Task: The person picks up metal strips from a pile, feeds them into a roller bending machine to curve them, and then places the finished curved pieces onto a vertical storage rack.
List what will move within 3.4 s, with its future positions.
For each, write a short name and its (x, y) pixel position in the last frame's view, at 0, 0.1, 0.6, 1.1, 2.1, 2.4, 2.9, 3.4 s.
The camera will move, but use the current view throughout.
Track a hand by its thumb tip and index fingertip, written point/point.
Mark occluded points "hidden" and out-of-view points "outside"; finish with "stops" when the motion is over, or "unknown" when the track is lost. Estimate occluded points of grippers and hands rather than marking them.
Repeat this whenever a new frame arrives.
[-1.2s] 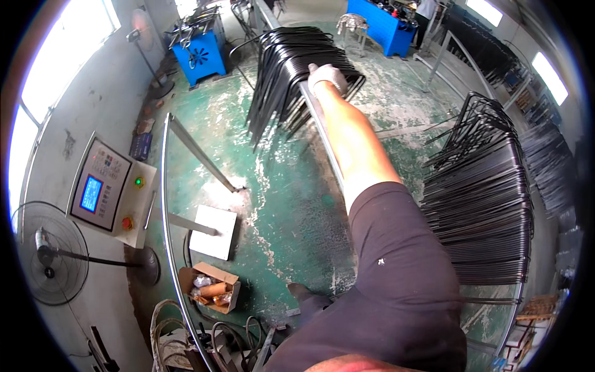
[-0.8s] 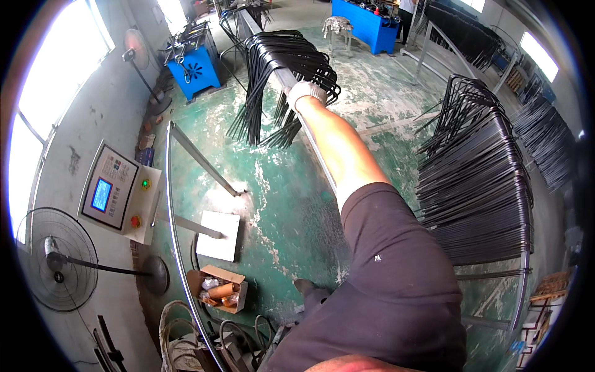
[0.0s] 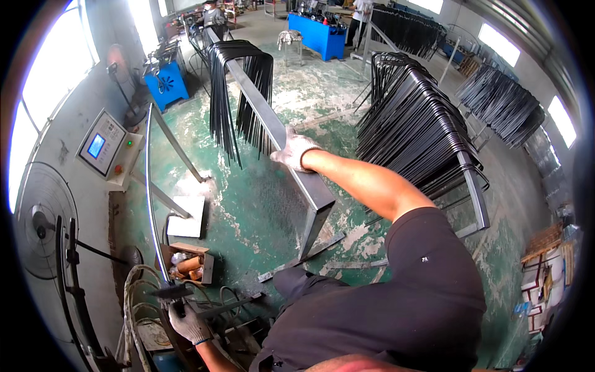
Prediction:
left hand: (184, 306)/(177, 301) (193, 315)/(186, 311) (329, 360)/(327, 359) outside outside outside unknown
right hand: (275, 155)/(294, 124) (275, 154)/(294, 124) (270, 147)/(277, 131) (281, 226)/(278, 214) outside unknown

